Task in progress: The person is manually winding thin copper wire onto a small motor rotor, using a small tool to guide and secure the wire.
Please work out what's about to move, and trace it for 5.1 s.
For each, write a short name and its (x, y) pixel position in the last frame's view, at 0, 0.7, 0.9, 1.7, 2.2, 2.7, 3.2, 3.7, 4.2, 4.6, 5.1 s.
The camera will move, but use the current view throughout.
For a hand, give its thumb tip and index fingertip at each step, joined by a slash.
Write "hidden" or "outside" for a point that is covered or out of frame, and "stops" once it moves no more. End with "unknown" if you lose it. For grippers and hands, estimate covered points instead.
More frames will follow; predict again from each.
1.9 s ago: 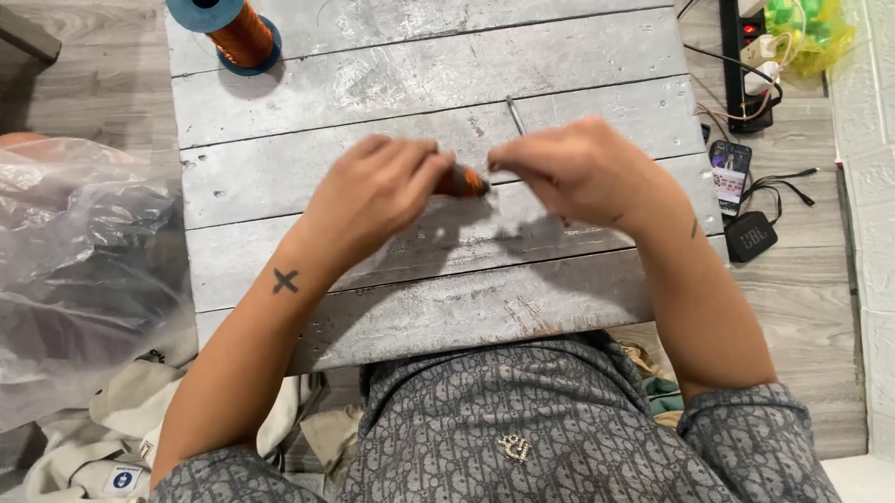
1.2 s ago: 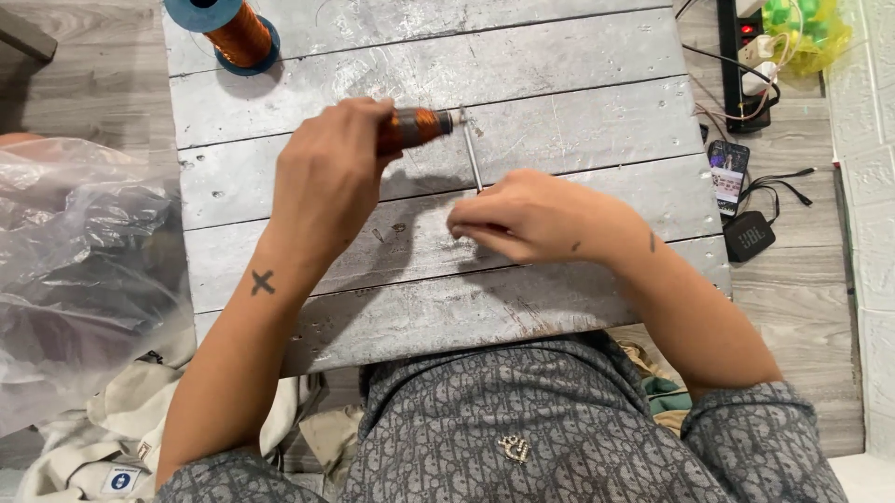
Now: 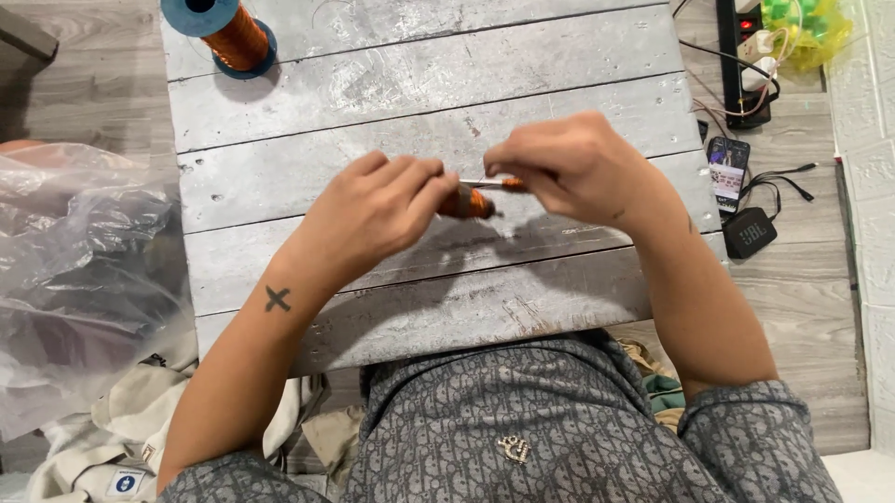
copper-wound motor rotor: (456, 201) (422, 142) (451, 182) (410, 137) (464, 216) (424, 152) (468, 218) (413, 136) (470, 219) (420, 148) (470, 226)
pen-like tool wrapped with copper wire: (482, 183) (442, 222) (469, 227) (446, 248) (485, 213) (462, 272) (482, 249) (474, 283) (540, 256) (535, 281) (537, 259)
left hand: (443, 191)/(442, 178) (406, 145)/(396, 122) (430, 181)/(428, 167) (403, 152)/(392, 117) (453, 210)/(457, 188) (409, 153)/(406, 131) (455, 206)/(463, 190) (402, 140)/(392, 118) (448, 222)/(460, 188) (406, 176)/(394, 120) (449, 232)/(451, 202)
right hand: (500, 160)/(490, 171) (464, 241)/(463, 251) (500, 174)/(492, 188) (458, 234)/(454, 241) (490, 137)/(470, 150) (468, 235)/(459, 242) (488, 139)/(470, 152) (456, 240)/(476, 249) (485, 124)/(474, 125) (448, 249)/(452, 246) (494, 131)/(487, 137)

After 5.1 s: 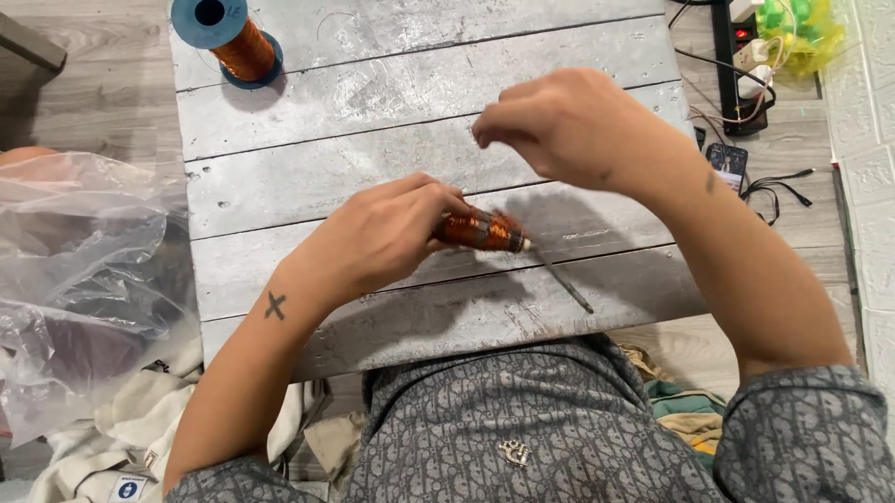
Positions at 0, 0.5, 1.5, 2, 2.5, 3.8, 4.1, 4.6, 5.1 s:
copper-wound motor rotor: (474, 229) (432, 167) (467, 202) (439, 161) (456, 175) (469, 195) (436, 159) (465, 193) (459, 179)
pen-like tool wrapped with copper wire: (541, 261) (542, 251) (542, 229) (577, 222) (520, 239) (508, 226) (502, 212) (509, 214) (480, 235)
left hand: (454, 235)/(456, 206) (416, 177)/(406, 161) (447, 205)/(442, 193) (421, 157)/(409, 157) (434, 183)/(420, 170) (453, 205)/(439, 190) (414, 172)/(398, 156) (449, 204)/(426, 188) (439, 189)/(423, 181)
right hand: (498, 135)/(491, 140) (476, 268)/(472, 280) (503, 124)/(486, 131) (459, 265)/(463, 276) (470, 199)/(482, 206) (481, 115)/(469, 131) (454, 284)/(447, 278) (495, 161)/(469, 160) (487, 139)/(474, 145)

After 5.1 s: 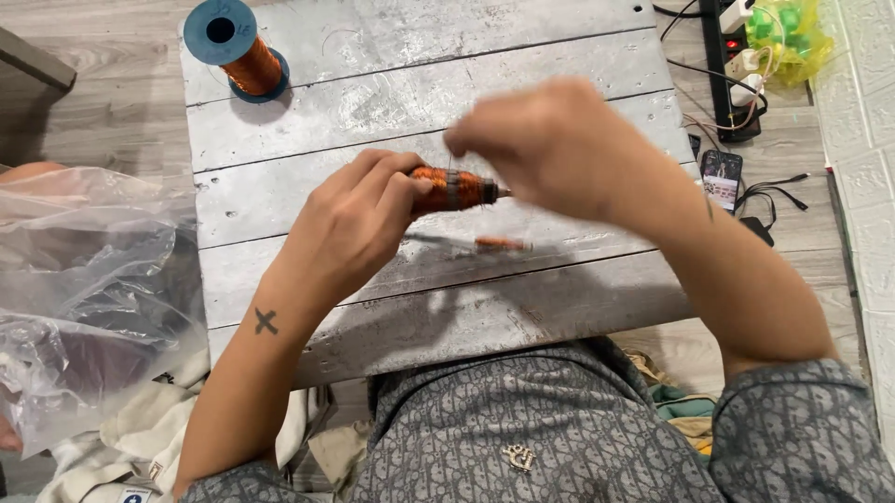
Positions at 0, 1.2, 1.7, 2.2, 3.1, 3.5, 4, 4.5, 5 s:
copper-wound motor rotor: (447, 189) (454, 194) (438, 174) (459, 214) (467, 218) (452, 175) (399, 134) (324, 92) (258, 63)
pen-like tool wrapped with copper wire: (468, 242) (457, 230) (474, 236) (496, 243) (487, 248) (486, 226) (486, 226) (466, 175) (560, 71)
left hand: (428, 198)/(412, 191) (439, 207)/(420, 189) (412, 183)/(408, 170) (430, 216)/(427, 209) (441, 219)/(485, 190) (445, 181)/(452, 137) (421, 163)/(404, 102) (353, 116)/(317, 61) (300, 87)/(265, 47)
right hand: (473, 149)/(460, 155) (468, 210)/(463, 198) (461, 274)/(466, 274) (499, 192)/(490, 182) (491, 183)/(477, 184) (482, 147)/(451, 155) (438, 186)/(429, 107) (458, 188)/(432, 172) (533, 81)/(527, 68)

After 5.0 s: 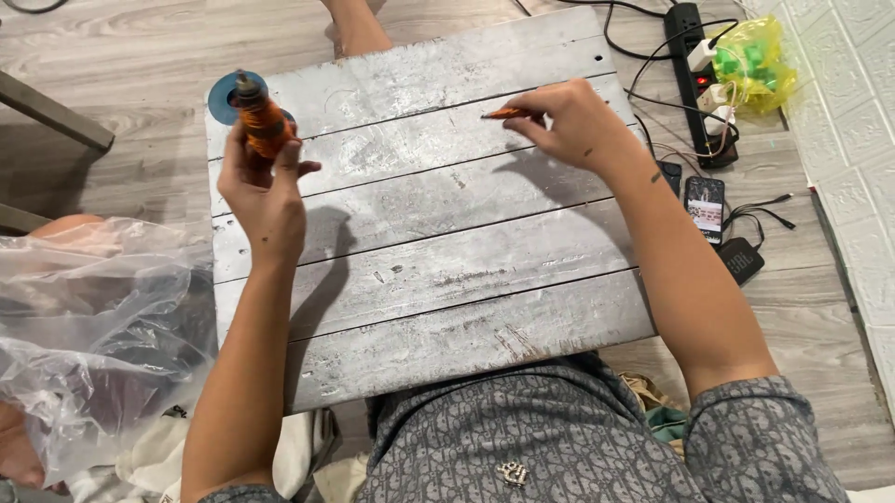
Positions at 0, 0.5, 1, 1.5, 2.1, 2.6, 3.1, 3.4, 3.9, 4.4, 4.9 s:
copper-wound motor rotor: (263, 122) (171, 111) (181, 115) (341, 151) (377, 171) (450, 227) (384, 172) (445, 217) (385, 173) (451, 216) (394, 176)
pen-like tool wrapped with copper wire: (523, 113) (585, 71) (595, 64) (579, 127) (579, 127) (579, 127) (571, 140) (572, 150) (564, 160) (572, 169) (538, 181)
left hand: (299, 139)/(269, 108) (211, 119)/(178, 99) (220, 125)/(182, 95) (355, 182)/(339, 125) (380, 195)/(359, 148) (442, 227)/(436, 207) (376, 189)/(363, 161) (431, 213)/(429, 200) (383, 188)/(364, 157) (438, 214)/(434, 200) (402, 193)/(373, 159)
right hand: (506, 123)/(500, 112) (579, 76)/(580, 48) (598, 69)/(597, 57) (475, 125)/(468, 97) (432, 220)/(424, 222) (453, 157)/(444, 174) (431, 227)/(435, 229) (447, 162)/(438, 174) (433, 223)/(425, 220) (455, 166)/(448, 181) (440, 208)/(434, 217)

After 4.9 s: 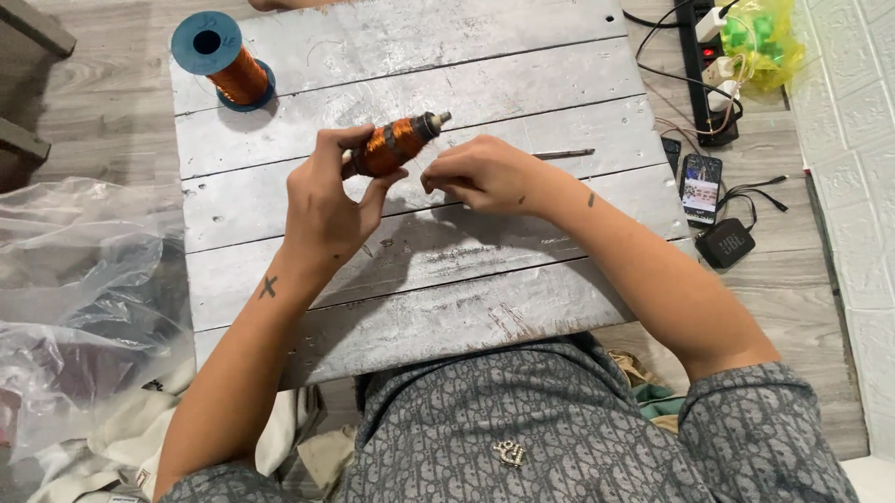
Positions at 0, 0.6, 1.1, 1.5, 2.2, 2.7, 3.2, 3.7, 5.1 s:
copper-wound motor rotor: (390, 145) (399, 157) (428, 185) (441, 192) (441, 186) (356, 124) (285, 94) (159, 66) (126, 66)
pen-like tool wrapped with copper wire: (543, 155) (528, 164) (545, 138) (556, 137) (556, 137) (456, 148) (511, 101) (550, 77) (566, 61)
left hand: (398, 165)/(367, 126) (387, 177)/(372, 139) (414, 178)/(410, 162) (415, 193)/(424, 163) (428, 197)/(434, 162) (375, 154)/(356, 97) (314, 121)/(277, 74) (202, 82)/(160, 49) (169, 76)/(122, 47)
right hand: (438, 182)/(431, 191) (433, 180)/(437, 191) (449, 141)/(461, 170) (450, 162)/(450, 164) (454, 161)/(443, 165) (458, 160)/(445, 147) (494, 112)/(485, 103) (533, 88)/(523, 75) (568, 58)/(568, 50)

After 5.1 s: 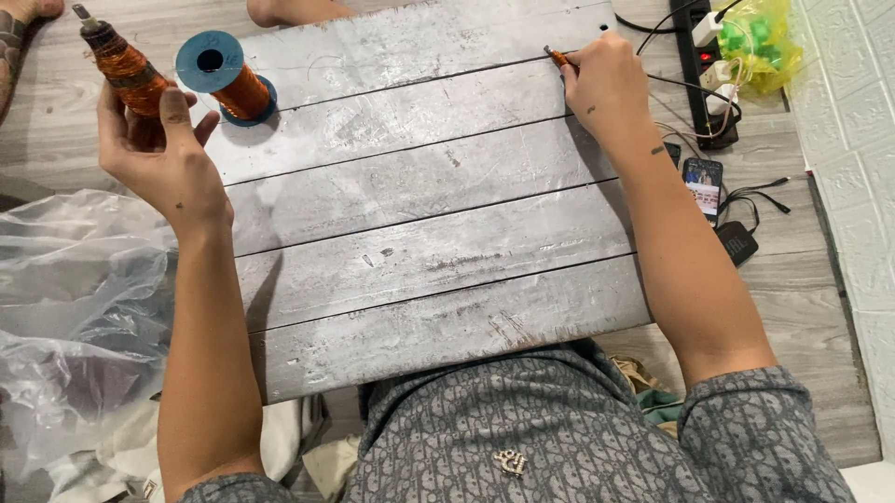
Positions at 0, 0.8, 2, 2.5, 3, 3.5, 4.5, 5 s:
copper-wound motor rotor: (134, 78) (369, 146) (459, 212) (395, 162) (411, 179) (428, 197) (427, 188) (390, 165)
pen-like tool wrapped with copper wire: (565, 64) (569, 119) (569, 119) (569, 119) (569, 119) (569, 119) (569, 119) (530, 181)
left hand: (176, 87)/(130, 60) (389, 169)/(369, 118) (447, 217)/(436, 192) (401, 183)/(370, 145) (398, 203)/(383, 158) (430, 206)/(412, 173) (419, 218)/(381, 168) (383, 196)/(353, 140)
right hand: (567, 62)/(568, 54) (416, 193)/(399, 170) (461, 162)/(450, 169) (443, 187)/(430, 191) (423, 192)/(428, 195) (448, 154)/(441, 175) (471, 188)/(460, 186) (431, 208)/(424, 204)

